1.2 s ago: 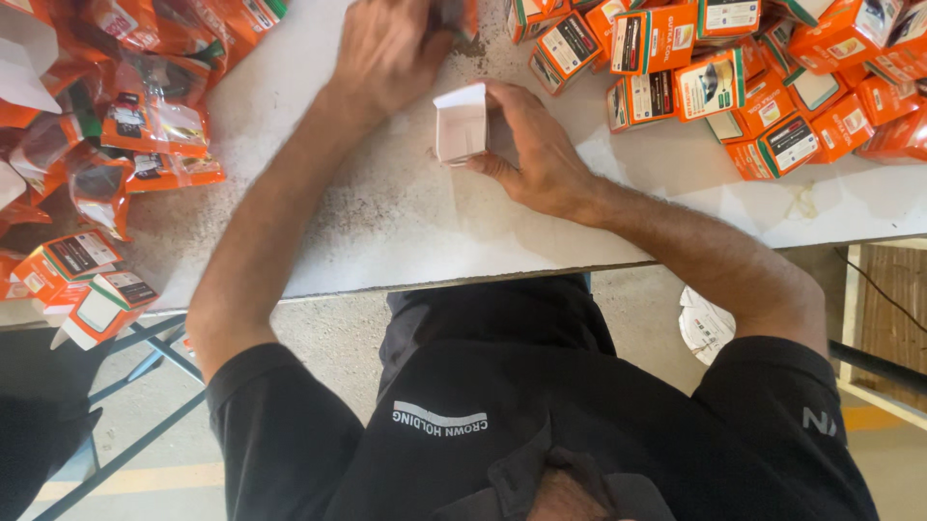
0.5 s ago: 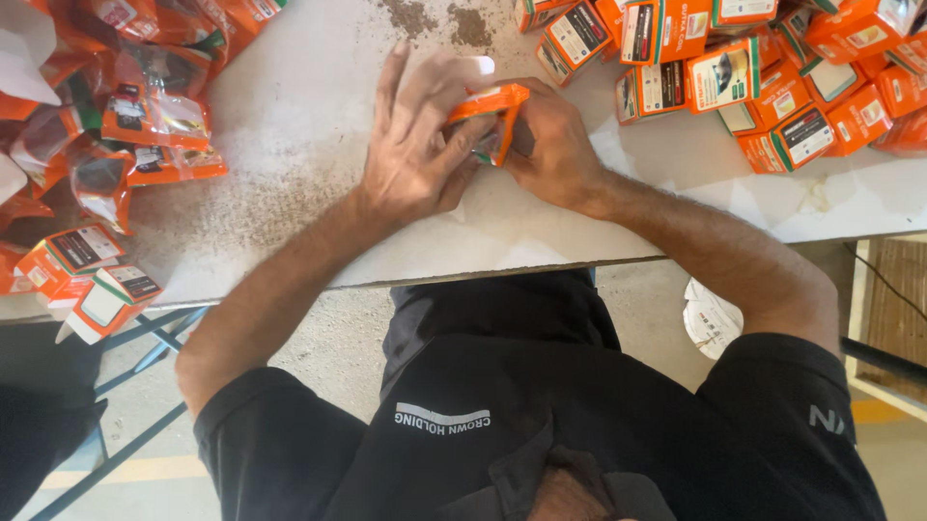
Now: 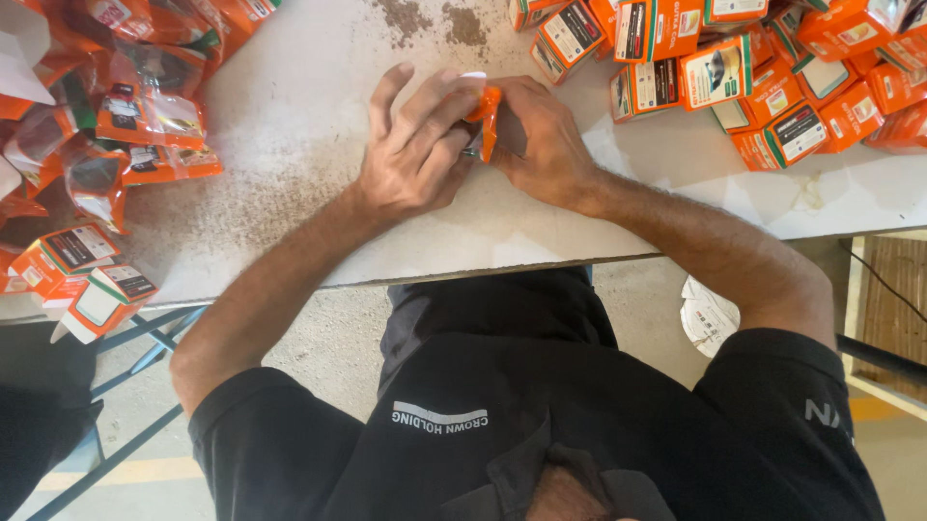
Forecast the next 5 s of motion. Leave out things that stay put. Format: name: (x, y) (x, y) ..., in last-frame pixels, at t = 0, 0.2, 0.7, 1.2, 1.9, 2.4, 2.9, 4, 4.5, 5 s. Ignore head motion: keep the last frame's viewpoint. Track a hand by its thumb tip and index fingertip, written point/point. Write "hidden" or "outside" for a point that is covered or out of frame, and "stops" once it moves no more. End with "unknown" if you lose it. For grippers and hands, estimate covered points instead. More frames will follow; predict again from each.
small orange carton with white interior: (469, 127) (466, 126) (459, 107) (460, 111) (457, 112) (484, 117) (475, 115) hidden hidden hidden
orange plastic pouch: (484, 119) (471, 119) (458, 104) (459, 109) (458, 120) hidden hidden hidden hidden hidden
small orange carton with white interior: hidden hidden hidden hidden hidden hidden hidden hidden (485, 80) (466, 112)
left hand: (460, 140)/(462, 131) (454, 148)/(467, 108) (471, 120)/(451, 81) (448, 106)/(448, 86) (460, 99)/(450, 96) (476, 142)/(481, 104) (471, 136)/(469, 122) unknown
right hand: (482, 149)/(477, 93) (484, 149)/(480, 88) (466, 152)/(478, 77) (464, 153)/(492, 71) (465, 150)/(473, 109) (479, 118)/(504, 87) (487, 150)/(481, 68) (633, 5)/outside (473, 132)/(502, 43) (473, 148)/(476, 78)

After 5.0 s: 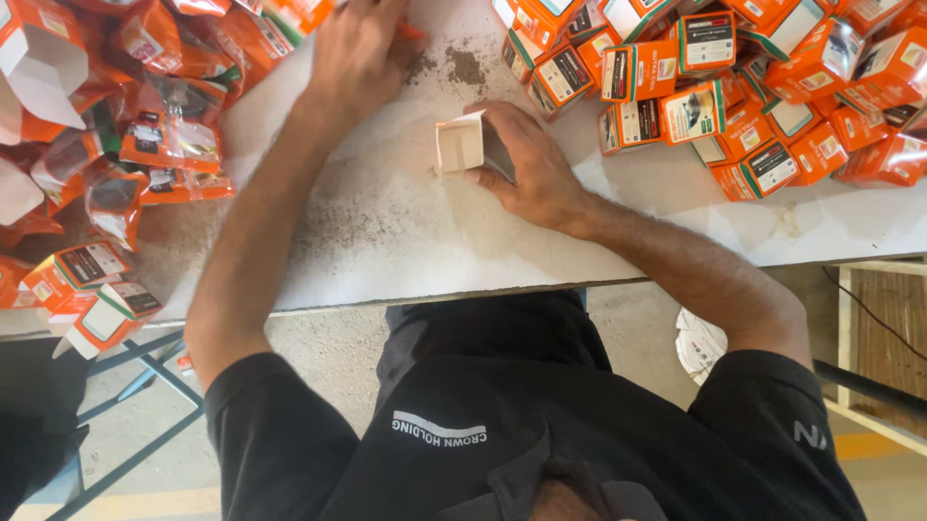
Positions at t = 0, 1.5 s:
orange plastic pouch: (404, 41) (456, 152)
left hand: (422, 26)/outside (473, 170)/(441, 102)

